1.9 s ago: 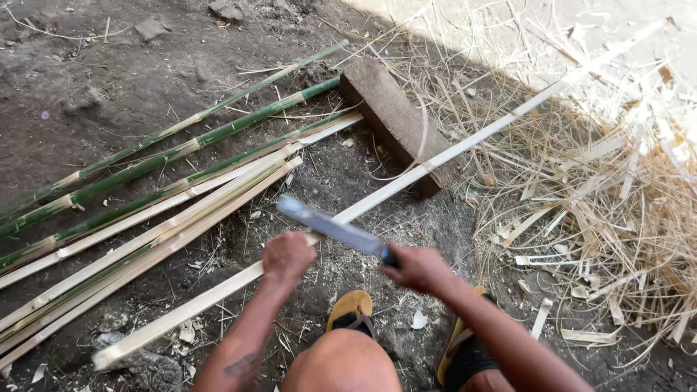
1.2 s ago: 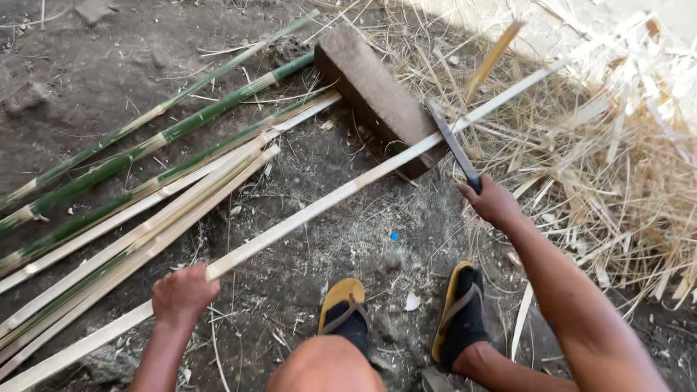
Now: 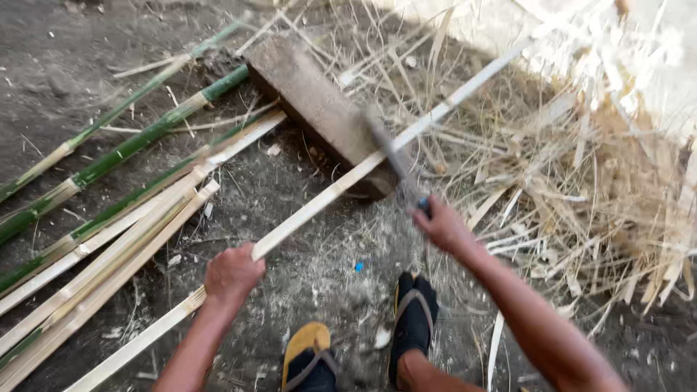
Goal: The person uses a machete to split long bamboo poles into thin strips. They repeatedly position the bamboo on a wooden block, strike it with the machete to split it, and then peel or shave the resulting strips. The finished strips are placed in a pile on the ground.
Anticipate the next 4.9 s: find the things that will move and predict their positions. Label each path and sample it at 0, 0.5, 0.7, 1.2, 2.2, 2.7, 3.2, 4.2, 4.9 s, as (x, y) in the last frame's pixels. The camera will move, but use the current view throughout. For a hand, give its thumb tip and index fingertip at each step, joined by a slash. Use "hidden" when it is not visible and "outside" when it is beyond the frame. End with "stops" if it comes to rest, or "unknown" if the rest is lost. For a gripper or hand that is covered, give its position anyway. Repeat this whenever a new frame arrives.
machete with dark handle: (396, 163) (416, 150) (394, 165) (375, 193) (436, 141) (412, 167) (395, 170) (347, 224) (437, 145)
long pale bamboo strip: (327, 196) (289, 228) (316, 212) (317, 217) (303, 216) (295, 229) (293, 229) (312, 222) (280, 241)
left hand: (260, 257)/(253, 258) (235, 280)/(221, 274) (296, 233)/(287, 237) (282, 242)/(276, 245) (241, 274)/(223, 267) (252, 254)/(247, 258) (228, 272)/(224, 279) (287, 242)/(281, 246) (243, 277)/(231, 273)
right hand: (409, 218)/(422, 223) (433, 189)/(450, 188) (401, 219)/(413, 222) (394, 244)/(410, 237) (439, 188)/(456, 186) (418, 214)/(436, 215) (407, 216)/(428, 199) (401, 235)/(415, 221) (444, 196)/(461, 199)

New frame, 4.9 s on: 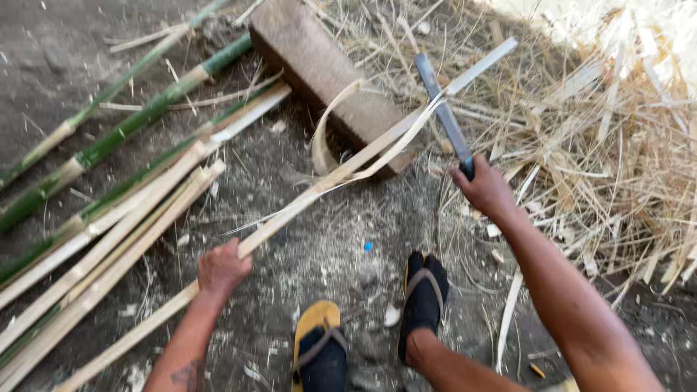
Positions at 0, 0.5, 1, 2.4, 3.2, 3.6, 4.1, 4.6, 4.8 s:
machete with dark handle: (446, 118) (420, 148) (409, 141) (543, 119) (414, 176) (445, 181) (434, 167) (432, 182) (407, 188)
long pale bamboo strip: (283, 218) (278, 232) (277, 233) (250, 244) stops
long bent bamboo shaving: (365, 172) (365, 172) (365, 172) (365, 172) (345, 249) (356, 192) (336, 152) (374, 166) (326, 230)
left hand: (247, 254)/(235, 250) (266, 240)/(262, 234) (252, 251)/(248, 250) (198, 288)/(186, 291) (290, 259)/(291, 263) (332, 215)/(311, 176) (348, 174)/(322, 165) (360, 176)/(360, 179) (359, 177)/(356, 180)
right hand: (453, 172)/(470, 175) (421, 200)/(441, 199) (420, 201)/(439, 197) (519, 148)/(529, 166) (423, 244)/(432, 233) (439, 235)/(446, 230) (431, 234)/(434, 227) (420, 242)/(429, 237) (408, 245)/(420, 249)

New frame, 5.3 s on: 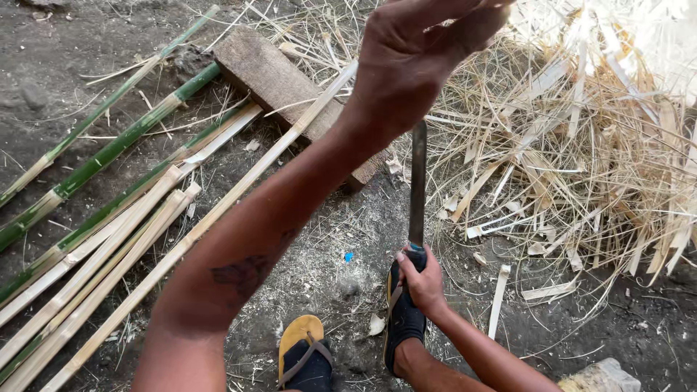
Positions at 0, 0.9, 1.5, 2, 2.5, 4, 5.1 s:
machete with dark handle: (417, 196) (560, 162) (401, 164) (399, 167) (358, 172) (321, 193) (293, 226)
long pale bamboo strip: (191, 237) (231, 204) (213, 231) (229, 205) (298, 171) (321, 182) (323, 166)
pile of bamboo shavings: (577, 147) (634, 152) (580, 177) stops
left hand: (486, 35)/(499, 9) (262, 193)/(260, 180) (195, 243)/(195, 248) (245, 232)/(210, 188) (302, 200)/(283, 165) (266, 249)/(267, 256) (238, 260)/(223, 279)
right hand: (397, 258)/(402, 253) (530, 183)/(536, 189) (399, 225)/(410, 217) (396, 230)/(407, 222) (383, 237)/(396, 209) (351, 246)/(375, 244) (348, 257)/(364, 245)

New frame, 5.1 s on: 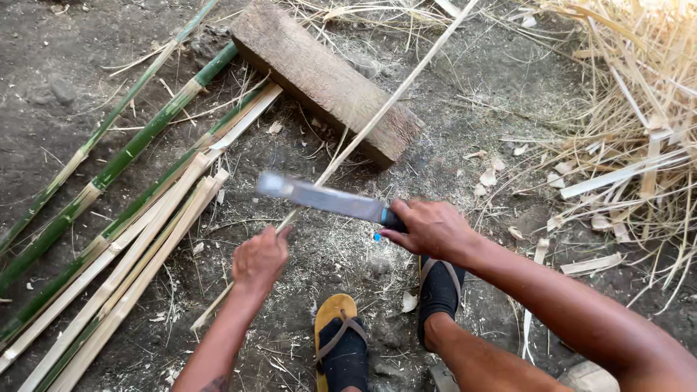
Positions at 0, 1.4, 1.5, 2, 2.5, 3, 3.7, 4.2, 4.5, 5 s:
machete with dark handle: (332, 200) (349, 172) (323, 223) (362, 152) (341, 168) (363, 142) (403, 118) (465, 76) (369, 158) (377, 153)
long pale bamboo strip: (357, 139) (360, 140) (358, 140) (353, 147) (344, 151) (349, 146) (357, 152) (325, 185) (335, 180) (327, 185)
left hand: (284, 235)/(272, 253) (292, 231)/(284, 235) (288, 233)/(279, 241) (285, 238)/(278, 253) (302, 222)/(297, 231) (284, 235)/(279, 249) (325, 198)/(315, 185) (276, 245)/(266, 255) (328, 187)/(324, 195) (296, 224)/(288, 237)
right hand: (387, 227)/(402, 216) (381, 224)/(399, 216) (384, 234)/(397, 217) (407, 191)/(422, 185) (377, 221)/(400, 210) (395, 189)/(413, 191) (424, 176)/(438, 175) (471, 138)/(487, 143) (406, 207)/(423, 201) (430, 190)/(435, 180)

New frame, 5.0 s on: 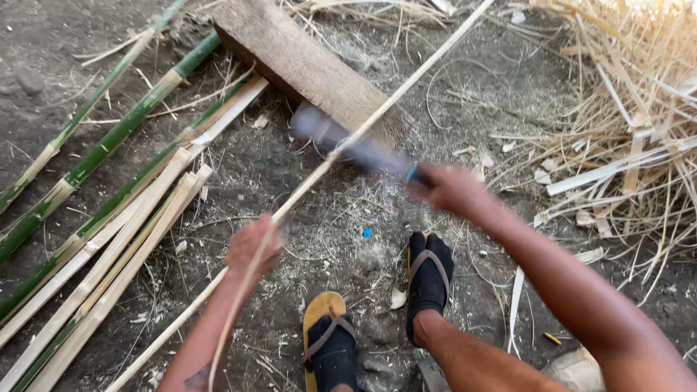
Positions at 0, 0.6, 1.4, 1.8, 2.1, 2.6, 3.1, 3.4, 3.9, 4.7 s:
machete with dark handle: (362, 150) (407, 98) (334, 208) (479, 58) (401, 124) (329, 204) (329, 198) (433, 72) (336, 189) (409, 95)
long pale bamboo strip: (310, 182) (312, 184) (324, 190) (316, 194) (310, 199) (321, 192) (308, 196) (306, 201) (313, 202) (303, 196)
left hand: (277, 223)/(269, 235) (249, 260)/(246, 264) (298, 223)/(295, 236) (270, 247)/(268, 257) (307, 207)/(299, 214) (298, 226)/(296, 235) (274, 233)/(271, 256) (264, 255)/(265, 267) (299, 210)/(297, 227) (288, 229)/(272, 240)
right hand: (414, 189)/(420, 178) (441, 148)/(457, 147) (386, 226)/(400, 214) (490, 109)/(514, 117) (422, 182)/(439, 188) (388, 222)/(400, 204) (395, 212)/(406, 199) (450, 121)/(470, 124) (379, 222)/(396, 215) (436, 145)/(455, 145)

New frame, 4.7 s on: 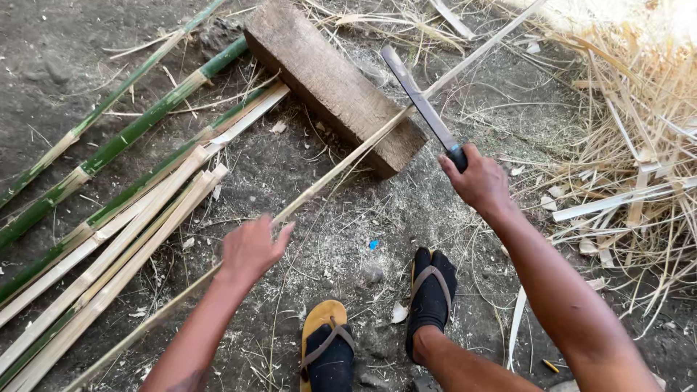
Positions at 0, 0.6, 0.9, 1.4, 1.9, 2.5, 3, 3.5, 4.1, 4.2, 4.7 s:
machete with dark handle: (425, 107) (370, 160) (373, 155) (391, 139) (403, 132) (368, 165) (483, 82) (370, 163) (362, 189) (372, 182) (341, 206)
long pale bamboo strip: (308, 194) (327, 192) (323, 198) (322, 194) (321, 194) (333, 195) (321, 198) (328, 192) (322, 199) stops
left hand: (289, 226)/(272, 235) (304, 212)/(302, 216) (287, 234)/(286, 238) (296, 224)/(290, 233) (284, 229)/(292, 230) (308, 214)/(307, 222) (266, 250)/(255, 264) (320, 208)/(309, 221) (293, 231)/(284, 244) (284, 235)/(273, 249) (319, 220)/(306, 228)
right hand: (446, 159)/(463, 161) (421, 198)/(438, 195) (414, 197)/(423, 198) (421, 188)/(441, 182) (448, 179)/(461, 172) (396, 226)/(414, 217) (482, 140)/(501, 136) (392, 230)/(408, 220) (412, 223)/(426, 211) (423, 219)/(431, 208) (387, 243)/(401, 221)

